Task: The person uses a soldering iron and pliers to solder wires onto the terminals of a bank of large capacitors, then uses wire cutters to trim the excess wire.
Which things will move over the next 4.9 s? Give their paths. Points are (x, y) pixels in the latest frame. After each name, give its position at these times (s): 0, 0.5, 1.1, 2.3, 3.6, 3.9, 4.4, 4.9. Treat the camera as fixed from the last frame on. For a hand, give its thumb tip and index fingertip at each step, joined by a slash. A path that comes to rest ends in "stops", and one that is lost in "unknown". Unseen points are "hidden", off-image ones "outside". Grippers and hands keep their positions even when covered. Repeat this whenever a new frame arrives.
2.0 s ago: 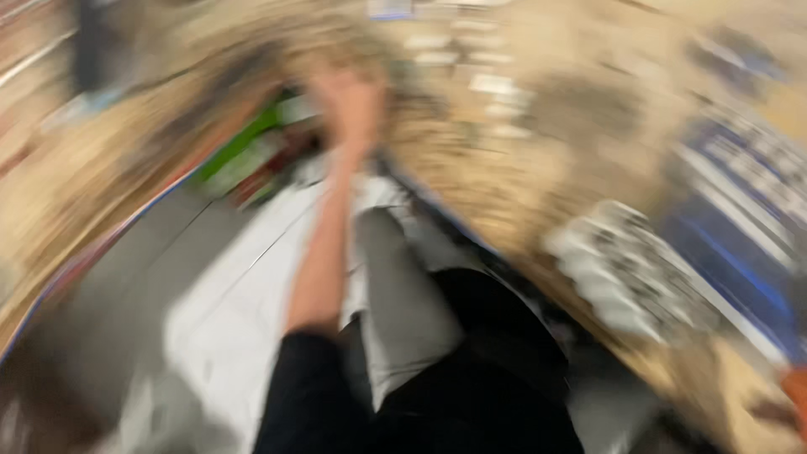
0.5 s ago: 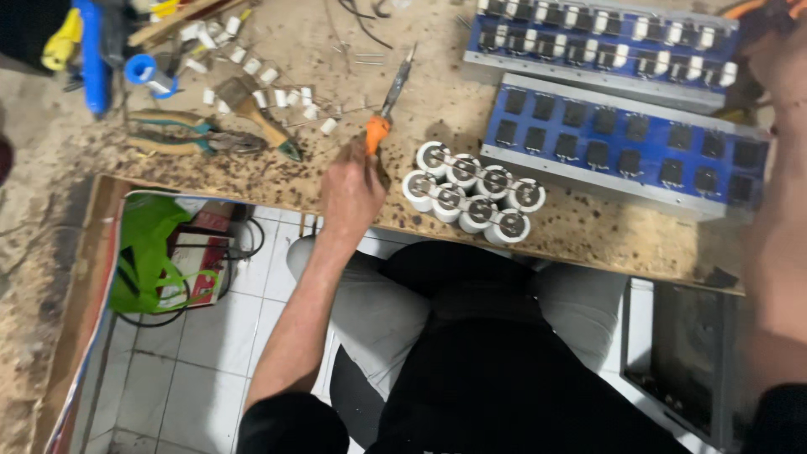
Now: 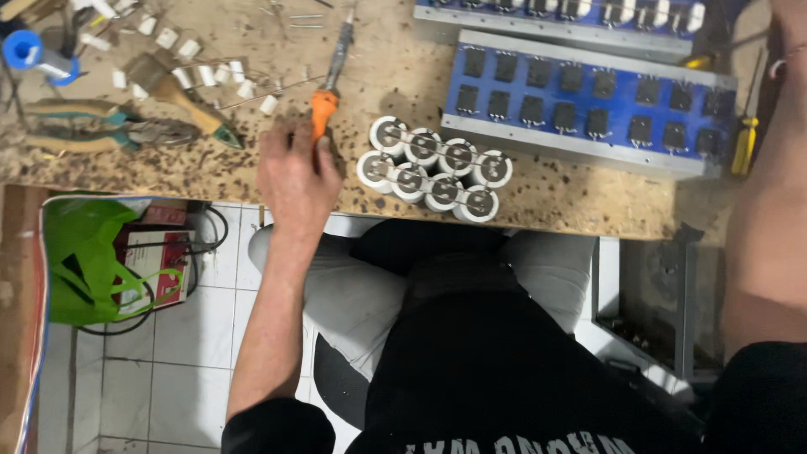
bank of eight white capacitors: (434, 169) (434, 169) (453, 200) (491, 213) (467, 205) (476, 204) (458, 208) (473, 213)
blue-handled wire cutters: hidden (610, 234) (528, 271) (554, 277) (547, 284) (535, 286) (604, 264) (581, 250)
left hand: (323, 141)/(311, 124) (397, 202)/(348, 108) (433, 232)/(364, 176) (448, 244)/(407, 193) (461, 239)/(405, 167) (477, 243)/(421, 182) (448, 243)/(406, 167) (455, 230)/(437, 158)

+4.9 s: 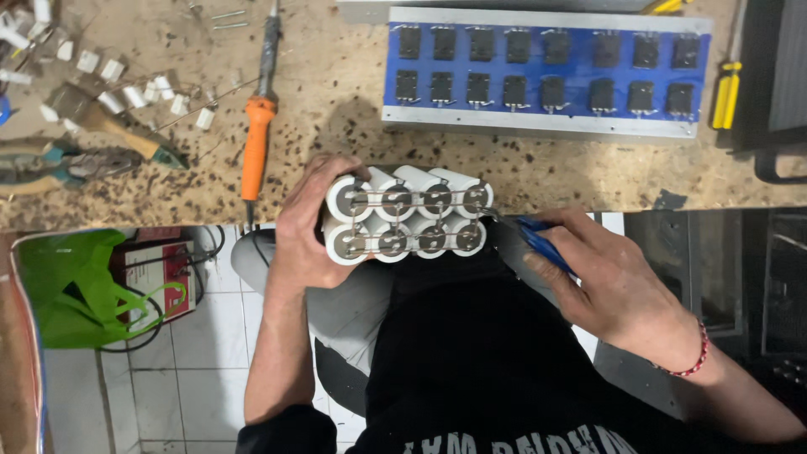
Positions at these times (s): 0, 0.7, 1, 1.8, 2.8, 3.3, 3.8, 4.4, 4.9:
bank of eight white capacitors: (409, 216) (401, 208) (400, 207) (389, 210) (373, 181) (373, 182) (375, 177) (417, 204) (387, 200)
blue-handled wire cutters: (535, 238) (520, 249) (545, 233) (545, 227) (520, 205) (572, 174) (534, 211) (489, 255) (472, 263)
left hand: (385, 240)/(355, 163) (380, 234)/(354, 152) (365, 242)/(369, 147) (367, 239)/(350, 148) (392, 216)/(322, 196) (383, 220)/(320, 198) (370, 221)/(313, 156) (392, 241)/(365, 213) (374, 242)/(385, 243)
right hand: (534, 264)/(536, 248) (520, 269)/(512, 274) (539, 257)/(538, 235) (542, 257)/(550, 237) (512, 236)/(521, 219) (549, 181)/(552, 170) (731, 124)/(718, 103) (510, 268)/(484, 276) (479, 274)/(461, 291)

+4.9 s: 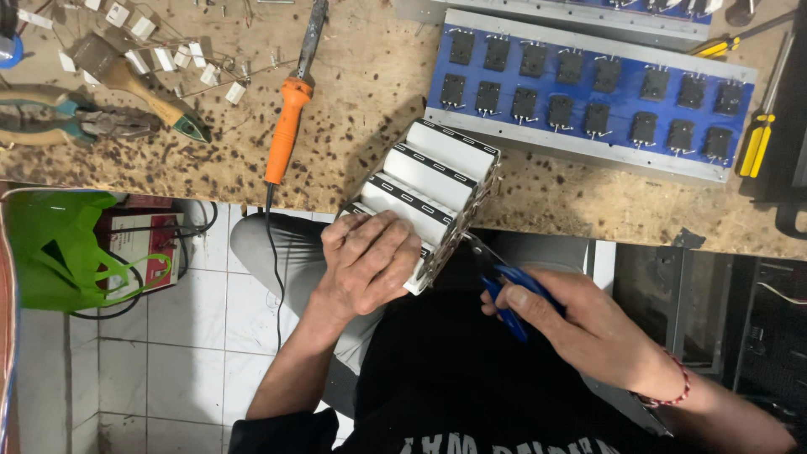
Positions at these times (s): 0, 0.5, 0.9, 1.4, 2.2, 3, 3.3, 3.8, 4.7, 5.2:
blue-handled wire cutters: (502, 277) (493, 274) (488, 277) (497, 285) (489, 281) (485, 273) (485, 267) (491, 263) (483, 263) (481, 266)
left hand: (405, 243)/(415, 245) (411, 237)/(419, 253) (425, 255)/(431, 259) (428, 259)/(436, 260) (407, 238)/(421, 264) (400, 235)/(419, 254) (425, 260)/(421, 249) (421, 262)/(419, 249) (422, 256)/(418, 244) (418, 254)/(411, 247)
right hand: (511, 290)/(484, 303) (496, 289)/(480, 304) (490, 302)/(472, 305) (496, 303)/(499, 324) (484, 296)/(494, 314) (485, 289)/(472, 289) (488, 276)/(478, 297) (494, 272)/(480, 293) (484, 277)/(481, 280) (474, 271)/(472, 275)

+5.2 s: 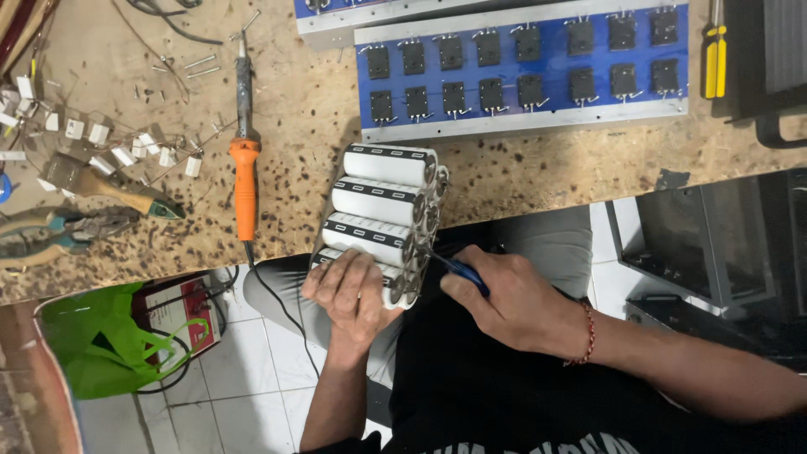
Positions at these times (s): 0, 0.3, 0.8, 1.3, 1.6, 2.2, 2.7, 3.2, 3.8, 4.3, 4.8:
bank of eight white capacitors: (381, 221) (380, 221) (380, 223) (349, 236) (360, 232) (349, 227) (343, 219) (344, 213) (340, 218) (346, 223) (346, 229)
blue-handled wire cutters: (460, 269) (462, 265) (474, 253) (458, 251) (449, 258) (432, 247) (424, 240) (430, 224) (446, 232) (423, 232) (423, 234)
left hand: (392, 275)/(383, 271) (401, 274)/(382, 268) (387, 269)/(348, 259) (330, 277)/(294, 255) (362, 284)/(321, 258) (378, 289)/(349, 261) (365, 281)/(357, 254) (384, 282)/(360, 249) (368, 271)/(318, 250) (371, 271)/(319, 255) (361, 276)/(312, 258)
right hand: (452, 277)/(456, 279) (450, 269)/(458, 277) (461, 267)/(472, 251) (451, 275)/(461, 304) (437, 271)/(442, 306) (428, 247)/(440, 296) (419, 238)/(435, 287) (422, 229)/(447, 278) (442, 252)/(448, 282) (409, 243)/(423, 272) (410, 247)/(439, 272)

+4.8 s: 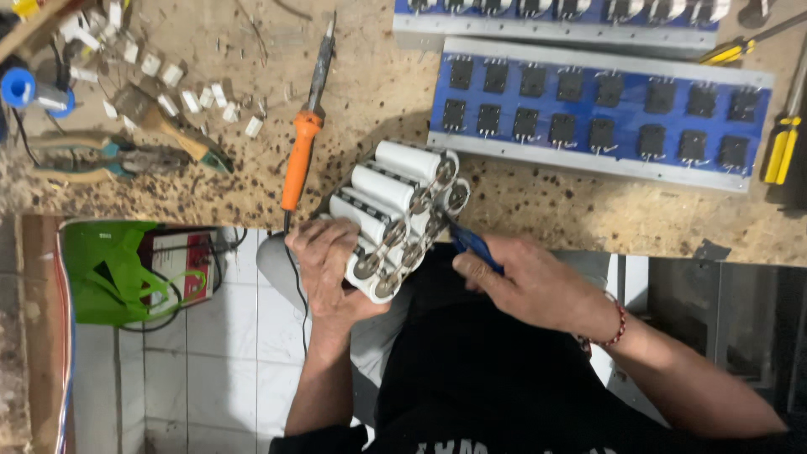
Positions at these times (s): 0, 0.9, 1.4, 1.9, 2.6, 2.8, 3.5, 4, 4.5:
bank of eight white capacitors: (397, 218) (403, 216) (395, 214) (389, 208) (389, 189) (388, 206) (385, 214) (397, 231) (403, 238)
blue-handled wire cutters: (467, 241) (474, 223) (511, 228) (501, 222) (510, 211) (517, 241) (501, 257) (486, 279) (488, 284)
left hand: (400, 267)/(359, 239) (392, 253)/(366, 228) (371, 243)/(347, 225) (361, 223)/(341, 196) (384, 222)/(347, 149) (386, 230)/(345, 169) (379, 240)/(330, 207) (379, 263)/(349, 240) (400, 280)/(365, 256)
right hand: (452, 250)/(472, 281) (462, 234)/(489, 270) (495, 238)/(511, 274) (483, 236)/(521, 255) (490, 232)/(518, 234) (499, 261)/(515, 298) (484, 259)/(488, 306) (473, 285)/(489, 333) (471, 287)/(490, 336)

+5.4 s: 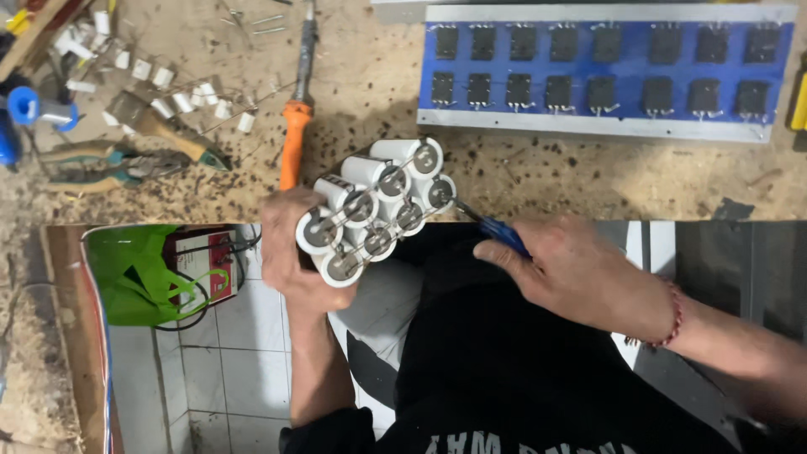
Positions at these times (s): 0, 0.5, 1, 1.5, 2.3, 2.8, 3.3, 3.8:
bank of eight white capacitors: (375, 208) (383, 205) (381, 200) (377, 188) (387, 176) stops
blue-handled wire cutters: (497, 230) (477, 222) (475, 223) (472, 222) (478, 221) (476, 220) (477, 214) (499, 215)
left hand: (348, 241)/(324, 217) (356, 229)/(333, 196) (352, 216)/(337, 182) (350, 193)/(338, 159) (365, 189)/(361, 132) (366, 188)/(368, 126) (375, 198)/(375, 120) (369, 196)/(364, 116)
right hand: (478, 252)/(512, 274) (468, 251)/(512, 250) (472, 253)/(506, 243) (452, 252)/(482, 233) (456, 235)/(495, 257) (452, 237)/(494, 244) (457, 223)/(499, 247) (473, 228)/(520, 246)

